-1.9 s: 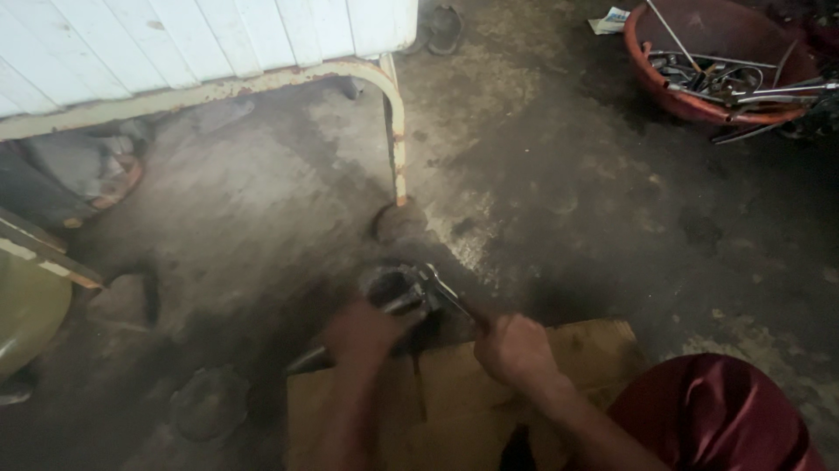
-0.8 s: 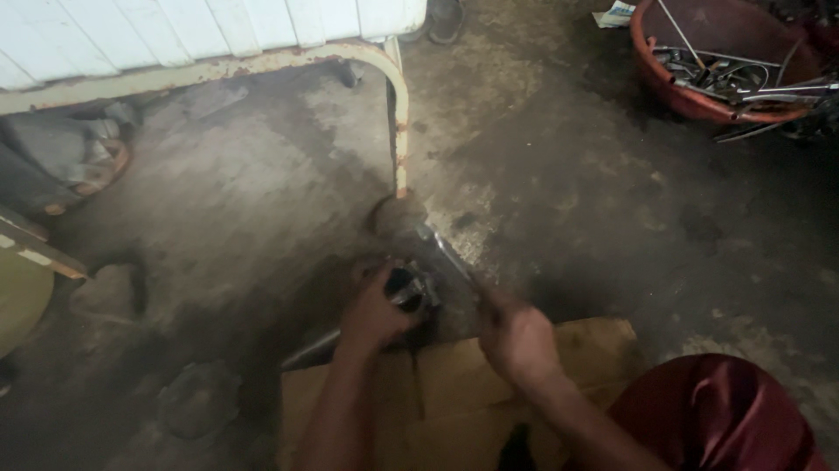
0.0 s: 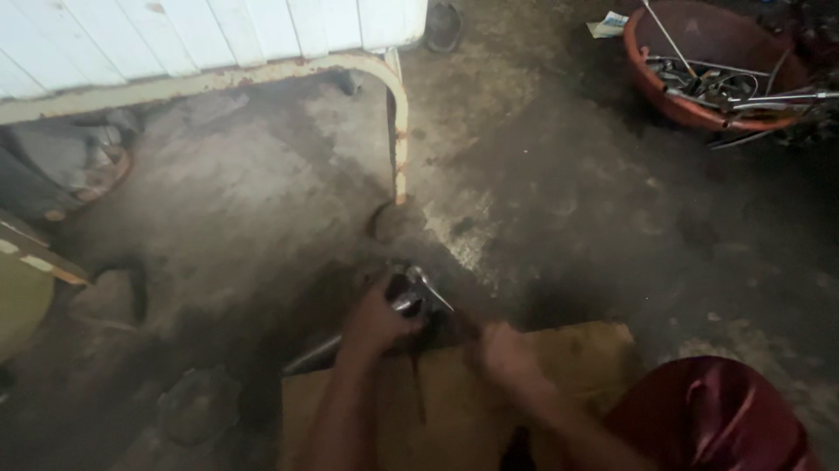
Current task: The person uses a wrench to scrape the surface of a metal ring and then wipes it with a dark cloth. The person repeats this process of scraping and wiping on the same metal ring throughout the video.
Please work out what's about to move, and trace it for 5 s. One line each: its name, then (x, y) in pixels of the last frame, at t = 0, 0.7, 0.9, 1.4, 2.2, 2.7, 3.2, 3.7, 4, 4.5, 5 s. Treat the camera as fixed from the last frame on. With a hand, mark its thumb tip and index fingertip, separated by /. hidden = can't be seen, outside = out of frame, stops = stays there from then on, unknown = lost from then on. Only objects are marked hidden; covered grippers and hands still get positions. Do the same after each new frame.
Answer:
steel open-end wrench: (451, 309) (463, 291) (462, 270) (455, 310) (466, 273) (447, 301) (487, 277) (465, 301) (465, 307) (475, 265) (457, 304)
right hand: (470, 328)/(467, 305) (478, 328)/(474, 291) (466, 313)/(470, 285) (478, 341)/(475, 320) (470, 315)/(472, 303) (470, 332)/(478, 326) (497, 302)/(494, 283) (490, 325)/(506, 335) (489, 331)/(477, 308) (490, 305)/(484, 281) (478, 322)/(483, 311)

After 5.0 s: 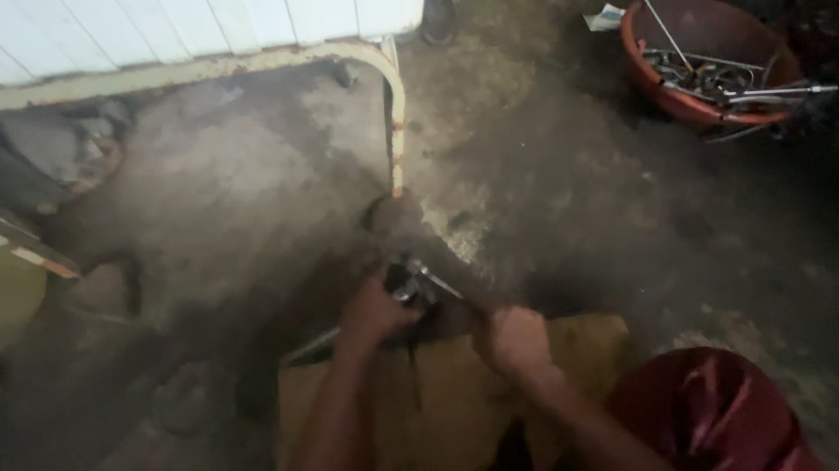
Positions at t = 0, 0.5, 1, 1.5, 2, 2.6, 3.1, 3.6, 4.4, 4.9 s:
steel open-end wrench: (456, 296) (490, 266) (486, 258) (464, 298) (490, 274) (491, 259) (476, 261) (466, 296) (469, 296) (474, 296)
left hand: (421, 313)/(398, 258) (417, 310)/(387, 245) (412, 306)/(384, 244) (415, 305)/(396, 245) (413, 301)/(399, 248) (409, 309)/(395, 245) (405, 298)/(393, 256) (402, 309)/(390, 244) (401, 308)/(393, 241) (413, 306)/(364, 247)
right hand: (477, 313)/(482, 302) (502, 283)/(499, 263) (507, 291)/(500, 271) (498, 320)/(498, 309) (499, 298)/(497, 282) (511, 293)/(510, 272) (496, 295)/(493, 284) (490, 308)/(497, 306) (487, 305)/(509, 306) (492, 311)/(494, 312)

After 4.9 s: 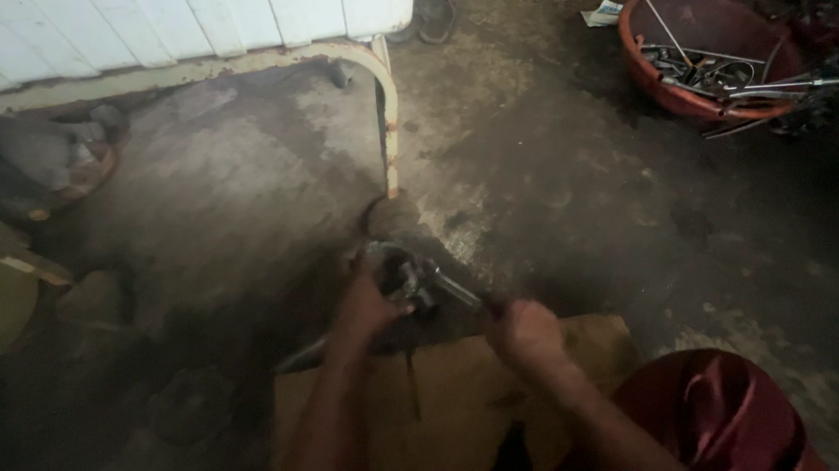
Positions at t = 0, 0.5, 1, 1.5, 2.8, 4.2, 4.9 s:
steel open-end wrench: (471, 298) (478, 290) (475, 273) (458, 298) (479, 277) (478, 269) (475, 255)
left hand: (410, 309)/(359, 250) (397, 314)/(368, 246) (401, 315)/(366, 250) (402, 317)/(380, 248) (415, 307)/(377, 244) (421, 301)/(392, 253) (419, 300)/(392, 252)
right hand: (489, 313)/(491, 314) (496, 310)/(494, 302) (486, 311)/(483, 295) (485, 333)/(481, 307) (499, 305)/(506, 299) (497, 323)/(490, 286) (492, 285)/(489, 269)

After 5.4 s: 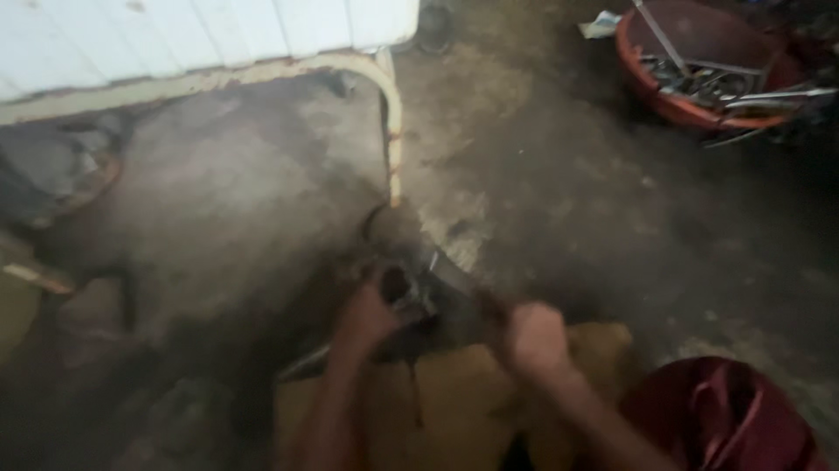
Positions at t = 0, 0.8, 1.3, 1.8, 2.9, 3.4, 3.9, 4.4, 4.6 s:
steel open-end wrench: (469, 287) (467, 300) (489, 268) (471, 275) (468, 301) (464, 300) (473, 275) (466, 292) (464, 286)
left hand: (420, 311)/(392, 262) (424, 318)/(388, 257) (417, 316)/(394, 255) (405, 312)/(388, 242) (412, 309)/(382, 233) (427, 314)/(379, 254) (424, 313)/(384, 262) (425, 311)/(384, 259) (428, 312)/(377, 248)
right hand: (484, 318)/(486, 298) (483, 311)/(497, 300) (500, 278)/(498, 268) (489, 289)/(491, 276) (495, 317)/(490, 304) (483, 312)/(481, 305) (492, 300)/(482, 280) (487, 308)/(486, 299) (477, 322)/(491, 316)

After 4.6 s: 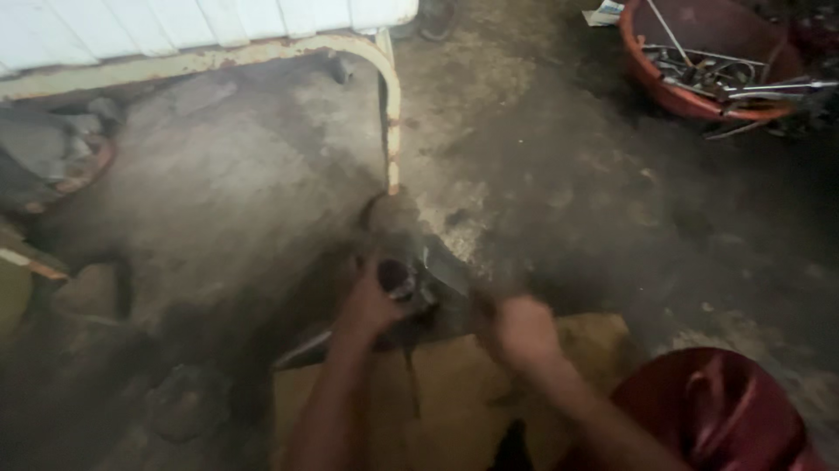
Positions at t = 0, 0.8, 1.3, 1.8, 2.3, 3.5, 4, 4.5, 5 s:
steel open-end wrench: (463, 283) (465, 279) (467, 291) (486, 314) (498, 289) stops
toothed metal ring: (389, 276) (391, 279) (389, 280) (399, 249) (406, 246) (493, 276) (482, 269) (475, 247) (474, 251)
dark cloth: (511, 446) (511, 446) (511, 446) (511, 446) hidden (552, 246) (554, 277) (559, 267) (538, 278)
left hand: (426, 308)/(375, 243) (420, 308)/(388, 253) (418, 313)/(390, 254) (438, 288)/(373, 191) (442, 294)/(375, 186) (518, 338)/(505, 213) (513, 331)/(486, 206) (506, 302)/(476, 191) (461, 248)/(435, 203)
right hand: (474, 319)/(488, 312) (488, 323)/(482, 290) (492, 310)/(502, 318) (489, 396)/(493, 381) (487, 419)/(483, 411) (539, 245)/(545, 228) (548, 252)/(536, 236) (559, 251)/(568, 225) (557, 235)/(547, 239)

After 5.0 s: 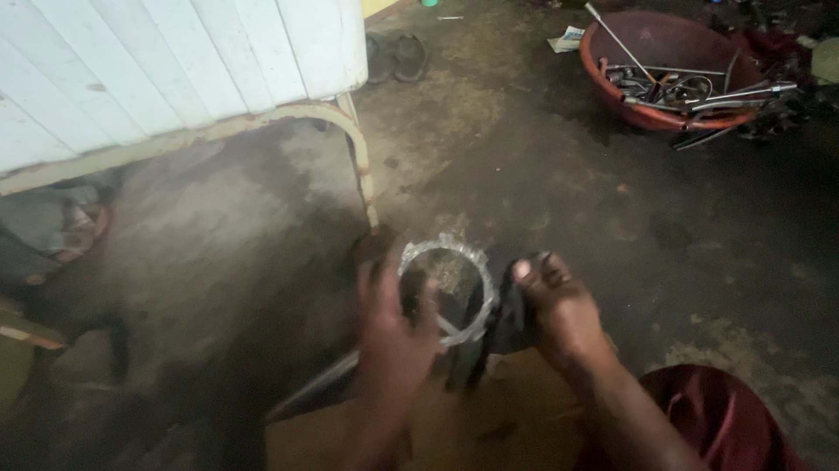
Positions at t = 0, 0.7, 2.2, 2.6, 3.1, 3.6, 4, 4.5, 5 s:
toothed metal ring: (443, 290) (419, 290) (425, 312) (435, 318) (392, 308) (380, 303) (360, 284) (403, 320) (414, 295)
dark cloth: (505, 314) (467, 338) (411, 311) (460, 299) (503, 344) (414, 343) (430, 410) (423, 417) (429, 429)
left hand: (429, 290)/(401, 247) (458, 297)/(385, 250) (392, 297)/(441, 283) (369, 300)/(436, 282) (312, 301)/(389, 282) (318, 295)/(380, 260) (267, 292)/(350, 240) (361, 275)/(417, 271) (374, 281)/(372, 269)
right hand: (525, 266)/(519, 269) (473, 320)/(487, 305) (417, 384)/(386, 333) (483, 316)/(479, 252) (520, 297)/(515, 290) (415, 355)/(405, 331) (437, 388)/(425, 361) (434, 353)/(421, 316) (457, 323)/(448, 323)

